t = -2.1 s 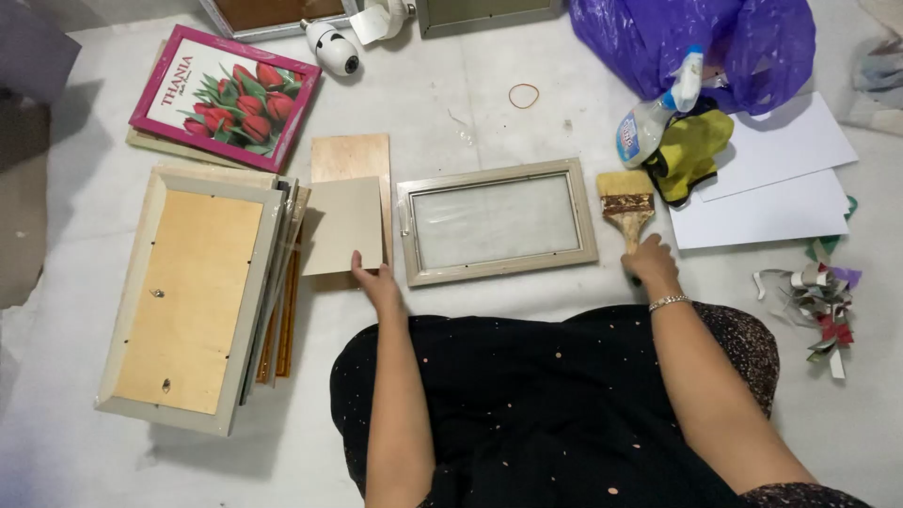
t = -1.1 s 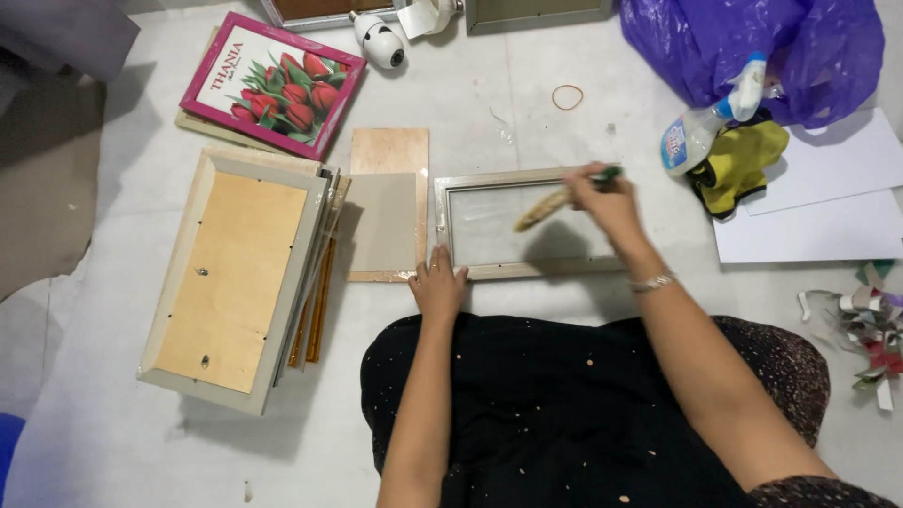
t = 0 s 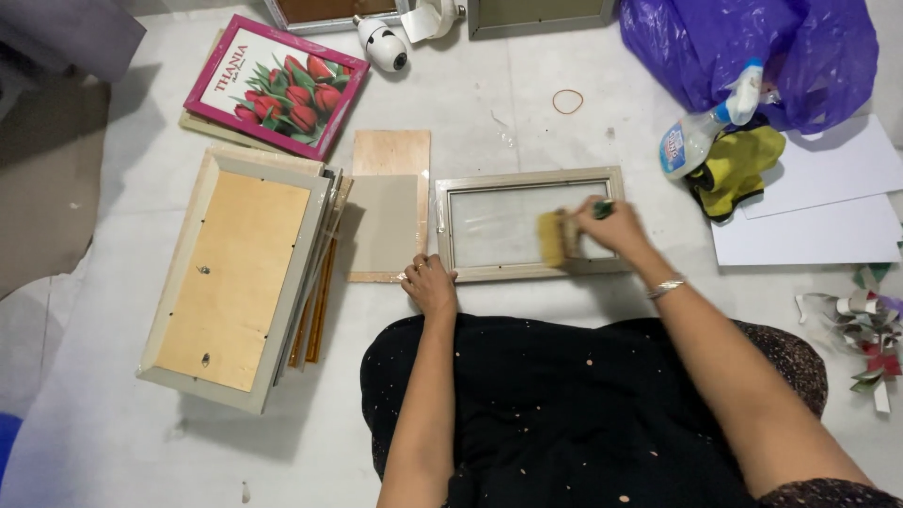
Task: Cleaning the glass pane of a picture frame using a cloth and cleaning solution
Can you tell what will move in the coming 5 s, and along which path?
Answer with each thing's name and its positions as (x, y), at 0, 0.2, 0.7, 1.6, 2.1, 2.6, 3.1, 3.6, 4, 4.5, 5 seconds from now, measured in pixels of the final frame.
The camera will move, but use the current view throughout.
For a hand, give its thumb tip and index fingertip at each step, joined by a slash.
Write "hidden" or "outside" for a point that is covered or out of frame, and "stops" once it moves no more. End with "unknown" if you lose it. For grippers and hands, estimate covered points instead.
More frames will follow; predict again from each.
wide wooden paintbrush: (573, 230) (620, 220) (623, 211) (643, 186) (645, 172) (538, 226) (628, 219) (628, 176) (473, 199) (562, 184) (480, 195)
right hand: (577, 218)/(579, 218) (608, 210)/(615, 204) (616, 201)/(627, 196) (646, 170)/(654, 170) (635, 186)/(643, 173) (554, 222)/(546, 216) (633, 212)/(630, 205) (615, 194)/(623, 177) (477, 180)/(474, 188) (568, 166)/(573, 170) (494, 212)/(483, 206)

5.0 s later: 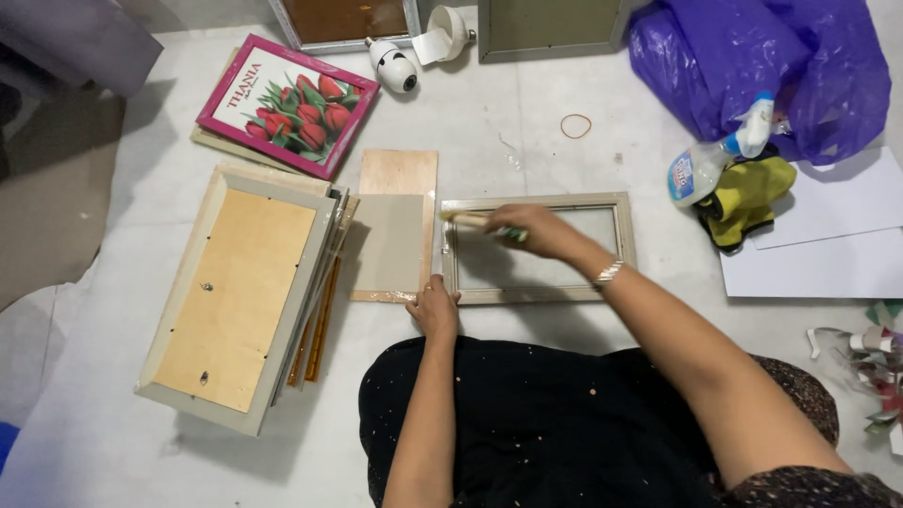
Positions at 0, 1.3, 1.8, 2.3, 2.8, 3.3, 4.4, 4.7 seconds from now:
wide wooden paintbrush: (484, 223) (626, 245) (491, 236) (472, 274) (508, 266) (529, 256) (695, 258) (695, 258)
left hand: (457, 295)/(441, 281) (456, 294)/(442, 283) (426, 288)/(413, 272) (428, 279)/(412, 265) (451, 284)/(445, 274) (454, 290)/(443, 277) (459, 286)/(445, 273) (457, 285)/(445, 270)
right hand: (497, 240)/(486, 234) (622, 242)/(631, 235) (498, 255)/(493, 247) (480, 282)/(477, 273) (510, 264)/(510, 257) (537, 247)/(535, 242) (693, 224)/(694, 214) (727, 129)/(753, 120)

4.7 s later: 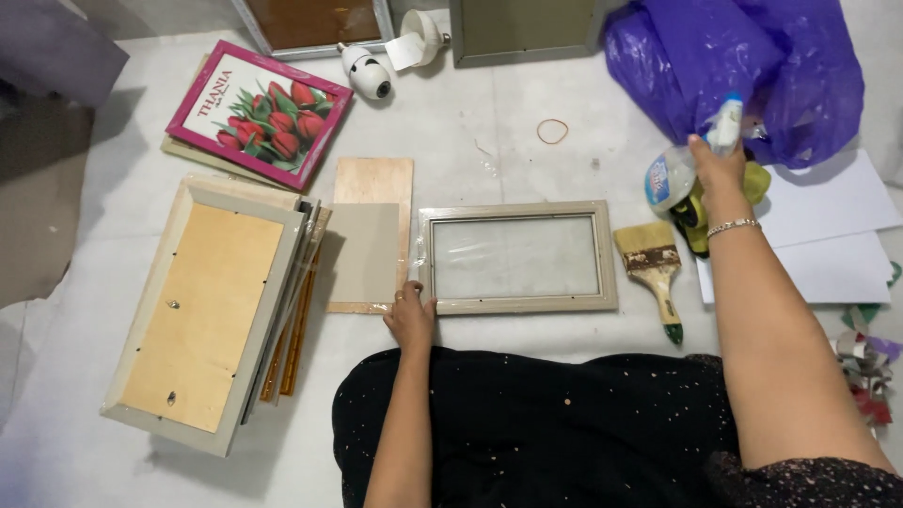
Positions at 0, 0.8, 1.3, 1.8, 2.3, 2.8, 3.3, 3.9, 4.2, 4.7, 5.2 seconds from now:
clear spray bottle: (686, 164) (601, 308) (640, 276) (665, 173) stops
yellow and black cloth: (717, 202) (717, 202) (717, 202) (717, 202) (729, 198) (643, 254) (526, 269) (592, 271) (483, 283) (591, 266) (510, 277)
left hand: (432, 302)/(420, 287) (434, 305)/(419, 292) (434, 304)/(420, 292) (436, 303)/(421, 291) (436, 304)/(422, 292) (438, 307)/(417, 287) (452, 316)/(423, 291) stops
right hand: (693, 142)/(719, 133) (554, 276)/(571, 288) (611, 218)/(629, 223) (667, 163)/(690, 158) (688, 224)/(699, 209) (640, 253)/(667, 212) (512, 269)/(524, 245) (576, 273)/(570, 263) (458, 298)/(455, 289) (579, 263)/(567, 259) (487, 286)/(477, 287)

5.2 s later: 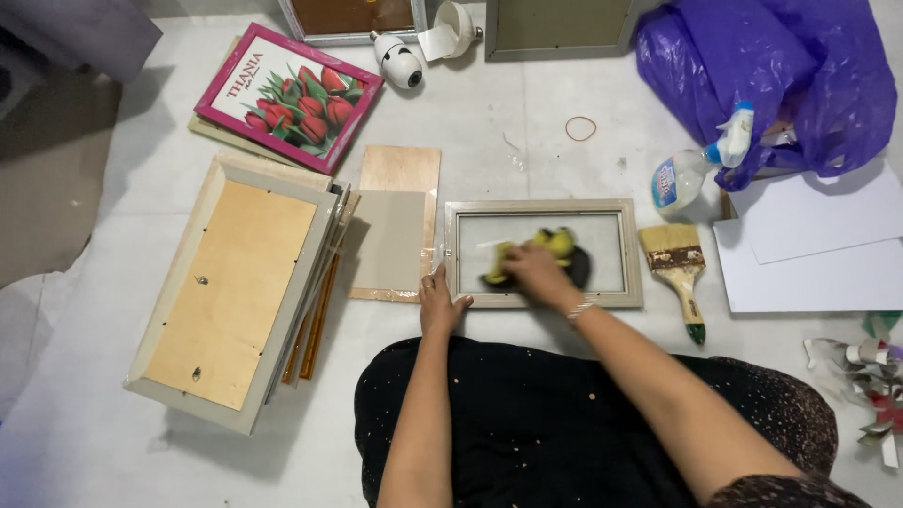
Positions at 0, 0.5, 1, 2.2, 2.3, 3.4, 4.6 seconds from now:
yellow and black cloth: (540, 261) (529, 271) (613, 256) (505, 249) (500, 241) (604, 255) (560, 266)
right hand: (511, 271)/(501, 272) (501, 280)/(483, 268) (606, 253)/(598, 245) (463, 263)/(463, 238) (468, 247)/(458, 229) (610, 235)/(600, 225) (548, 259)/(542, 245)

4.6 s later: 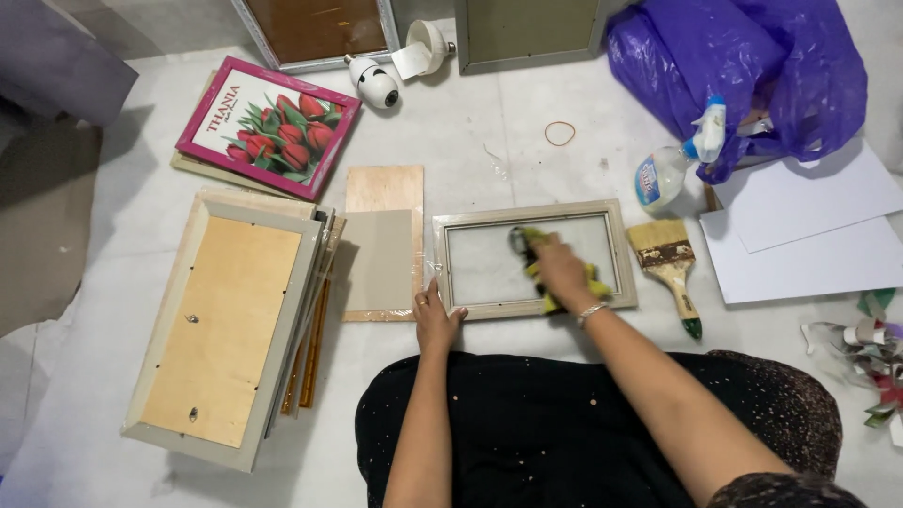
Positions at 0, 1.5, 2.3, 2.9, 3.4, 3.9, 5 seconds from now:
yellow and black cloth: (553, 268) (561, 258) (554, 257) (492, 256) (629, 232) (627, 240) (505, 247)
right hand: (541, 261)/(535, 248) (522, 280)/(528, 273) (518, 282)/(519, 280) (449, 286)/(452, 286) (605, 267)/(606, 265) (603, 272)/(605, 273) (477, 259)/(460, 256)

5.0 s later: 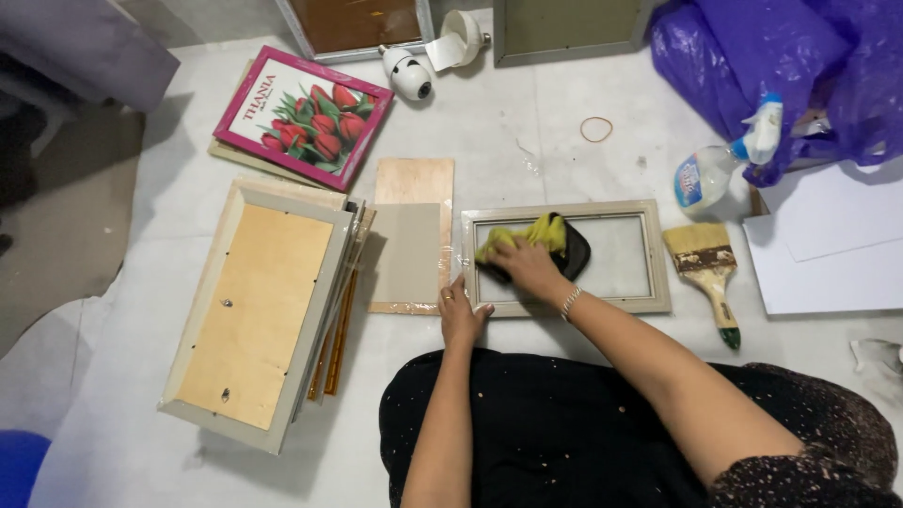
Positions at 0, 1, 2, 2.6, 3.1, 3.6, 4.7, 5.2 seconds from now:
yellow and black cloth: (536, 248) (550, 264) (603, 250) (618, 253) (643, 294) (632, 280) (627, 268) (669, 317)
right hand: (506, 259)/(489, 255) (518, 274)/(497, 270) (571, 223)/(579, 226) (599, 254)/(583, 235) (631, 295)/(609, 281) (623, 265)/(617, 247) (624, 231)/(634, 219) (658, 295)/(656, 291)

